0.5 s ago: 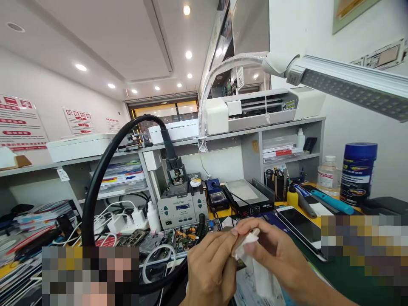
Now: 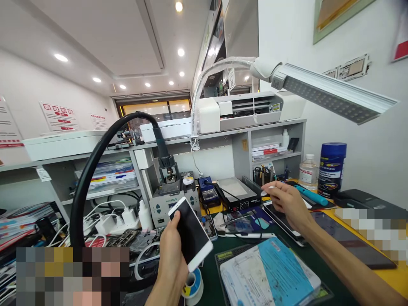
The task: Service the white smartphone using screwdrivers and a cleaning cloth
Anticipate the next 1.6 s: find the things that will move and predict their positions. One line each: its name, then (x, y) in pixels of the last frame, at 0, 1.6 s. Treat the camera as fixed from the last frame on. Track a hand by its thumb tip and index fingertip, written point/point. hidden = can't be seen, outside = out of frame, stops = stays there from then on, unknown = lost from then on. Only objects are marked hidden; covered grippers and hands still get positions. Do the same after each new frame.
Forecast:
left hand: (181, 213)/(186, 212) (194, 222)/(197, 214)
right hand: (263, 183)/(262, 188) (281, 190)/(284, 189)

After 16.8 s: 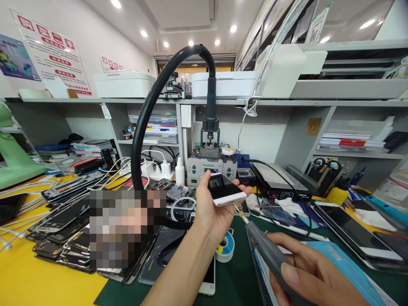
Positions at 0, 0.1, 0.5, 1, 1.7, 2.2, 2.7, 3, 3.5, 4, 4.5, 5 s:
white smartphone: (224, 189) (225, 190) (225, 190) (217, 180) (220, 177) (218, 180) stops
left hand: (209, 171)/(230, 178) (209, 173)/(231, 178) (208, 173)/(231, 178) (207, 162)/(230, 170) (219, 160)/(238, 173) (216, 161)/(236, 176) (215, 161)/(235, 175) (213, 163)/(227, 173) (216, 163)/(232, 172) (221, 164)/(235, 175) (220, 164)/(232, 175) (219, 165)/(231, 174)

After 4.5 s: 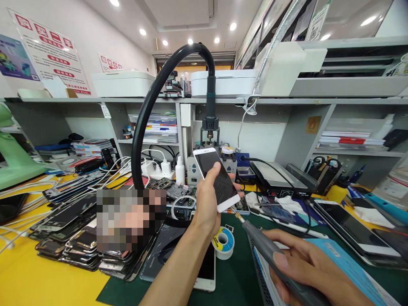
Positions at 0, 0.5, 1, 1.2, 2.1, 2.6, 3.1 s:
left hand: (219, 163)/(232, 173) (219, 164)/(230, 172) (215, 164)/(227, 171) (209, 165)/(223, 171) (214, 164)/(231, 173) (236, 166)/(234, 170) (217, 164)/(232, 174)

